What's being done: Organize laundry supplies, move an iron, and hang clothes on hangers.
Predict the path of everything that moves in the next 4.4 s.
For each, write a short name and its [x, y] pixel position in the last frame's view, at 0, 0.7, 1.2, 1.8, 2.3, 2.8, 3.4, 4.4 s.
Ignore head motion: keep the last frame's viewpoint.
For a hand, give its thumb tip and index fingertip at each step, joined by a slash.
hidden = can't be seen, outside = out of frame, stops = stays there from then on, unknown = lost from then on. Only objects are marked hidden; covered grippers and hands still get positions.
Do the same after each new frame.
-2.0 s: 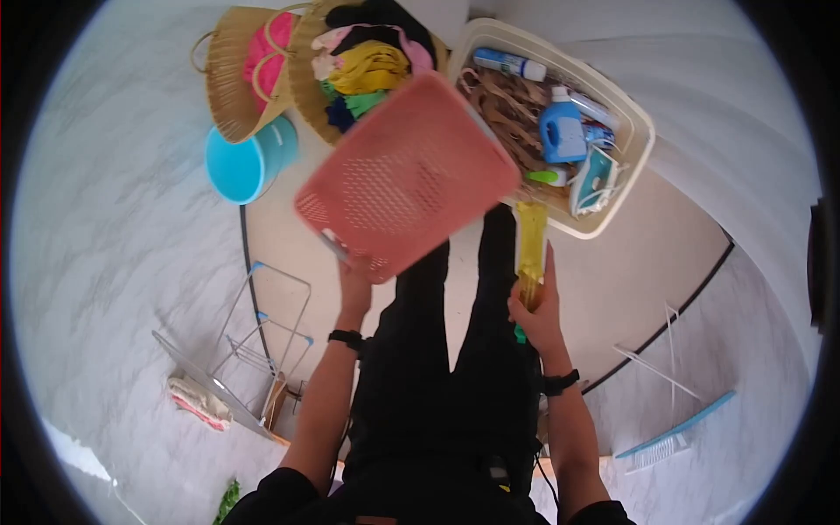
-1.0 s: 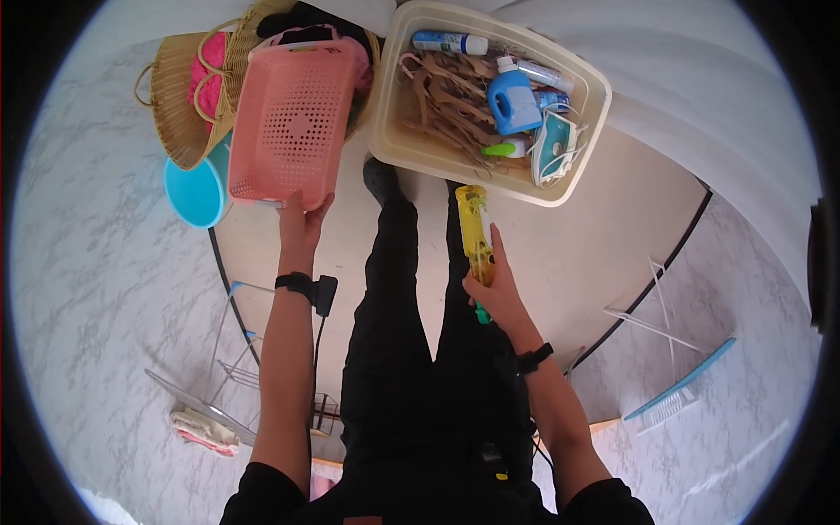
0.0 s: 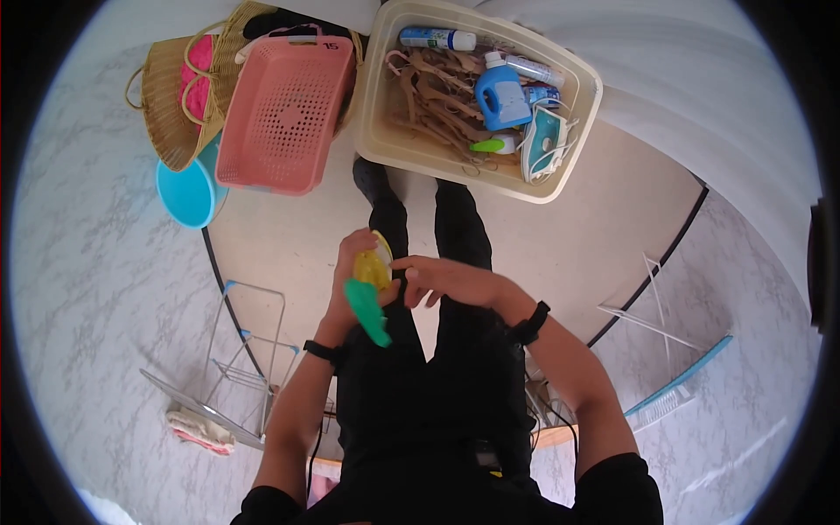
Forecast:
yellow spray bottle with green trigger: [371, 276] [374, 285] [420, 248] [393, 261] [358, 299] [355, 314] [383, 402] [556, 398]
white spray bottle with lime trigger: [499, 144] [504, 139] [447, 167] [385, 178] [331, 208] [363, 295] [422, 392] [571, 388]
blue detergent bottle: [501, 94] [501, 94] [501, 94] [501, 94] [504, 93] [526, 163] [507, 358] [460, 363]
left hand: [394, 281]/[375, 244] [397, 297]/[384, 267] [434, 252]/[449, 221] [409, 268]/[409, 221] [375, 304]/[357, 256] [372, 323]/[356, 264] [392, 402]/[427, 380] [548, 401]/[571, 391]
right hand: [409, 277]/[395, 264] [501, 155]/[494, 142] [447, 222]/[450, 195] [429, 162]/[421, 154] [482, 115]/[477, 111] [528, 201]/[516, 201] [487, 355]/[489, 349] [444, 351]/[444, 349]

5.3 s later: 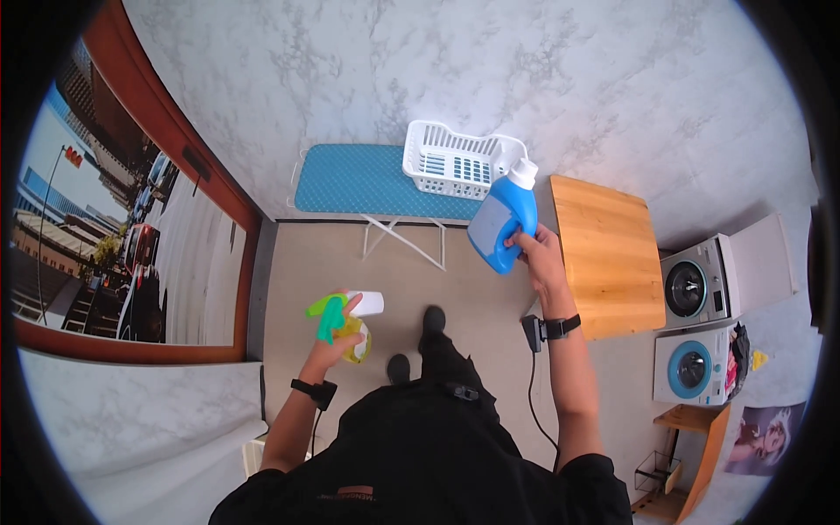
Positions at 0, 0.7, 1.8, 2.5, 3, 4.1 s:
yellow spray bottle with green trigger: [349, 336] [346, 241] [411, 127] [432, 140] [414, 154] [452, 164]
white spray bottle with lime trigger: [357, 304] [358, 186] [439, 68] [524, 113] [464, 130] [461, 119]
blue detergent bottle: [503, 220] [438, 147] [435, 132] stops
left hand: [361, 341]/[360, 301] [355, 251]/[343, 213] [416, 161]/[444, 140] [436, 159]/[438, 141] [419, 169]/[415, 152] [456, 177]/[447, 154]
right hand: [515, 238]/[513, 234] [426, 165]/[431, 160] [434, 163]/[430, 129] [501, 156]/[510, 147] [449, 164]/[459, 146] [460, 177]/[461, 165]

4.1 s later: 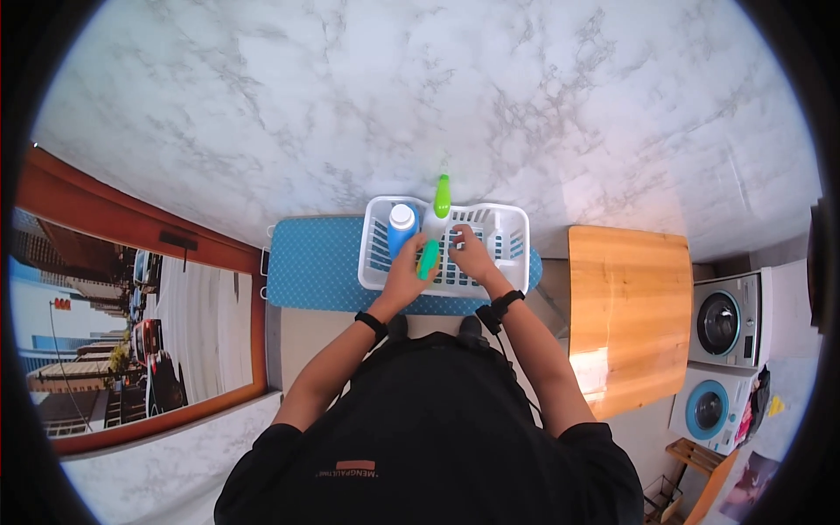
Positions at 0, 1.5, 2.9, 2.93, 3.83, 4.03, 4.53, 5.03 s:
white plastic dish rack: [445, 248] [434, 246] [393, 221] [393, 221] hidden hidden hidden hidden
left hand: [436, 267]/[424, 237] [358, 276]/[354, 272] [384, 480]/[384, 474] [384, 481]/[384, 475] [371, 504]/[373, 499] [363, 508]/[365, 503] [337, 524]/[337, 520] [320, 502]/[320, 497]
right hand: [449, 251]/[452, 230] [498, 264]/[495, 246] [375, 350]/[377, 349] [373, 350]/[376, 350] [288, 306]/[289, 301] [271, 328]/[271, 321] [278, 461]/[281, 459] [304, 457]/[305, 455]

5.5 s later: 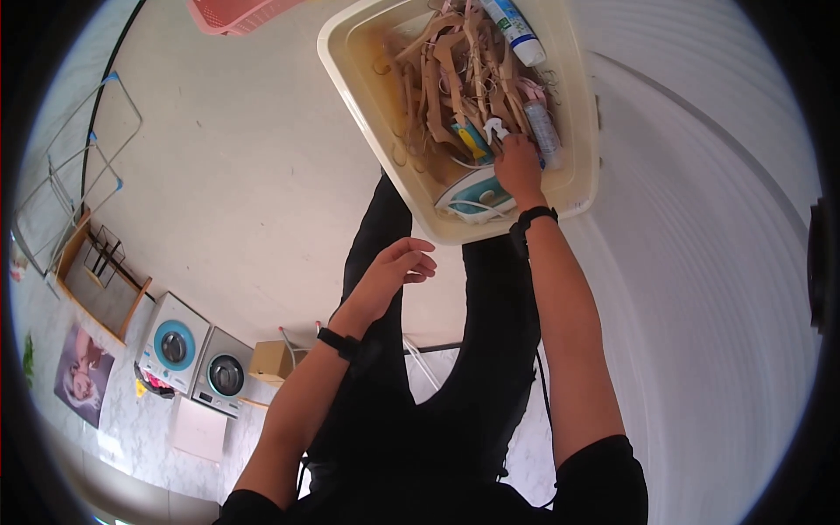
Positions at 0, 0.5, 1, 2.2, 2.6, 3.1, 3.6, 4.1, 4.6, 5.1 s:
clear spray bottle with blue label: [507, 140] [511, 140] [421, 156] [375, 210] [398, 198] [428, 275] [502, 414] [409, 433] [439, 440] [493, 454]
blue and white aerosol can: [513, 29] [513, 29] [513, 29] [519, 40] [469, 97] [502, 186] [591, 379] [457, 451] [450, 441] [455, 452]
left hand: [418, 253]/[431, 252] [432, 244]/[445, 242] [440, 185]/[411, 142] [395, 257]/[387, 197] [399, 248]/[405, 168] [389, 306]/[421, 223] [423, 365]/[484, 302] [385, 381]/[440, 370] [430, 407]/[458, 395] [491, 424]/[512, 422]
right hand: [500, 154]/[504, 144] [508, 145]/[511, 134] [433, 151]/[434, 130] [515, 30]/[530, 31] [486, 120]/[506, 82] [471, 203]/[486, 140] [556, 338]/[591, 290] [459, 424]/[493, 418] [448, 418]/[473, 419] [458, 431]/[460, 433]

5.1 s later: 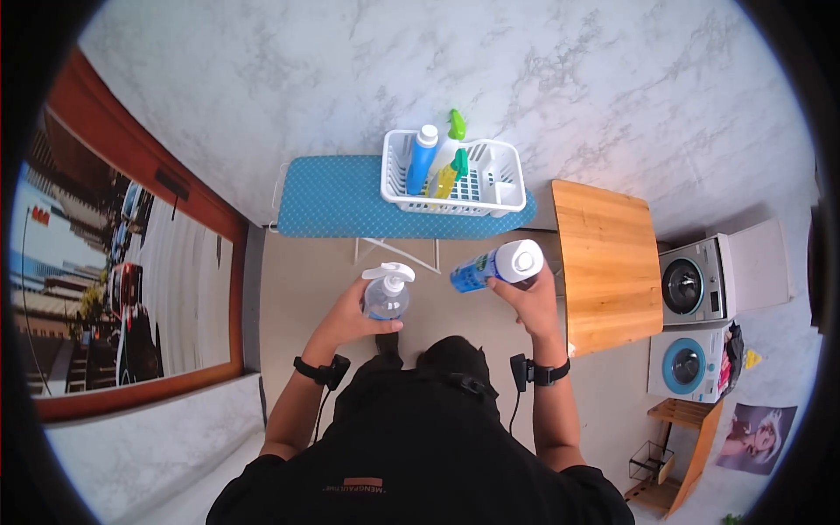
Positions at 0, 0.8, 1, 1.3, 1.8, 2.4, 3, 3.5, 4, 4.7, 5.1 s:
clear spray bottle with blue label: [386, 297] [450, 168] [449, 155] [460, 136] [482, 121] [435, 164] [436, 160] [436, 160] hidden hidden hidden
blue and white aerosol can: [497, 266] [457, 143] [445, 146] [442, 133] [442, 133] [442, 133] [442, 133] [442, 133] hidden hidden hidden
left hand: [399, 327]/[392, 277] [454, 212]/[423, 179] [455, 199]/[423, 170] [466, 183]/[437, 157] [470, 176]/[454, 140] [393, 248]/[385, 236] [371, 304]/[364, 294] [362, 436]/[357, 430] [368, 457]/[365, 452] [335, 481]/[334, 478] [328, 499]/[325, 495]
right hand: [492, 281]/[508, 250] [451, 161]/[453, 138] [447, 165]/[447, 141] [476, 161]/[467, 140] [472, 170]/[467, 146] [435, 198]/[433, 171] [466, 185]/[463, 175] [386, 291]/[382, 290] [331, 339]/[330, 339] [284, 397]/[287, 396] [276, 419]/[278, 417]

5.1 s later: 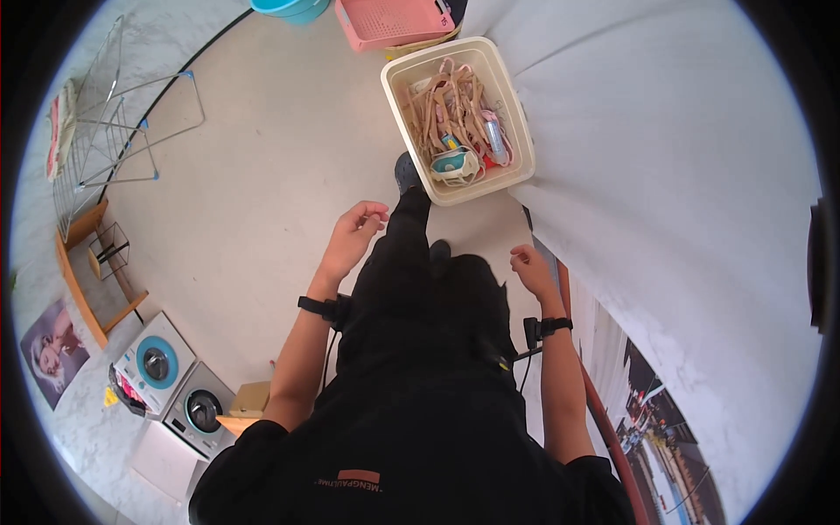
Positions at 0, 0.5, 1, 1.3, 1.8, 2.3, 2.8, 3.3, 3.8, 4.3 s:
teal aerosol can with white cap: [449, 142] [449, 142] [449, 142] [440, 134] [451, 130] [411, 152] [409, 167] [400, 149] [368, 128] [429, 201]
slim pale blue spray can: [496, 140] [496, 140] [496, 140] [496, 140] [496, 140] [496, 140] [487, 135] [496, 159] [520, 236] [484, 344]
left hand: [376, 217]/[386, 211] [395, 198]/[403, 195] [427, 213]/[433, 210] [422, 209]/[428, 205] [422, 198]/[428, 196] [405, 165]/[398, 167] [406, 184]/[391, 183] [401, 178]/[392, 171] [358, 119]/[372, 119] [430, 127]/[466, 137]
right hand: [513, 256]/[513, 252] [492, 204]/[492, 202] [461, 161]/[458, 153] [444, 155]/[440, 143] [457, 150]/[456, 136] [451, 175]/[453, 168] [484, 148]/[498, 142] [493, 168]/[495, 162] [510, 251]/[516, 239] [468, 349]/[480, 342]

